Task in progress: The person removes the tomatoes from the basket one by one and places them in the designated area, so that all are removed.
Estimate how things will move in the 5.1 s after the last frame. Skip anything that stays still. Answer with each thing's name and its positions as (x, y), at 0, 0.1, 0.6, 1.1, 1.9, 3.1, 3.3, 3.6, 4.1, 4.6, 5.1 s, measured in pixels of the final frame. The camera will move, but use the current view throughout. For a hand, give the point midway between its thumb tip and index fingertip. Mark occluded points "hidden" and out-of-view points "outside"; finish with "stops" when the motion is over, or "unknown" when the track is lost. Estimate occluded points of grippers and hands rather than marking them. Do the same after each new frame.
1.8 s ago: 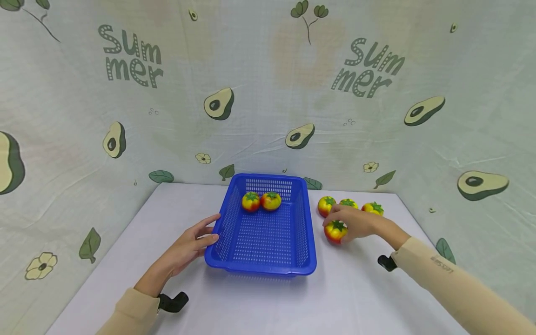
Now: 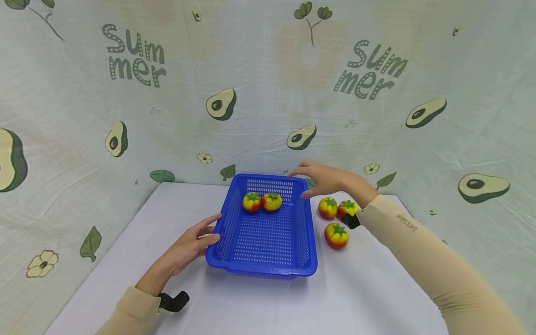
red and yellow tomato: (271, 202) (271, 202) (271, 202) (271, 202) (271, 203) (294, 189) (310, 193) (334, 201) (357, 213) (368, 225) (365, 234)
right hand: (297, 189) (291, 186) (276, 187) (271, 195) (269, 205) (293, 193) (309, 197) (335, 206) (357, 219) (367, 231) (365, 239)

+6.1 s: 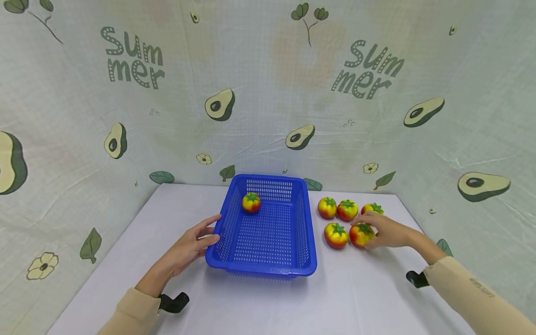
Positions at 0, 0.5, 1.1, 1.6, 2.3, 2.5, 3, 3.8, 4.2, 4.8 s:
red and yellow tomato: (251, 203) (251, 203) (251, 203) (251, 203) (251, 203) (251, 203) (251, 203) (251, 201) (250, 204) (262, 194)
right hand: (362, 238) (355, 212) (312, 182) (278, 182) (260, 191) (256, 194) (251, 200) (249, 203) (248, 207) (261, 196)

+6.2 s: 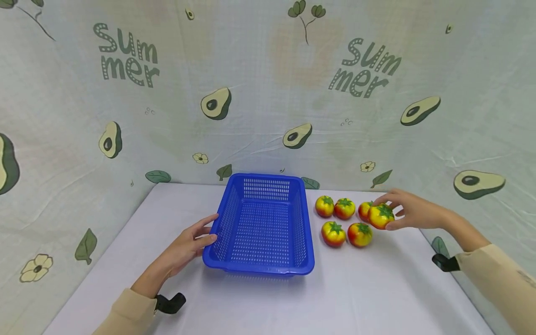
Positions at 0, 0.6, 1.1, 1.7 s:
red and yellow tomato: (380, 216) (389, 230) (387, 235) (387, 236)
right hand: (383, 219) (391, 232) (389, 237) (389, 239)

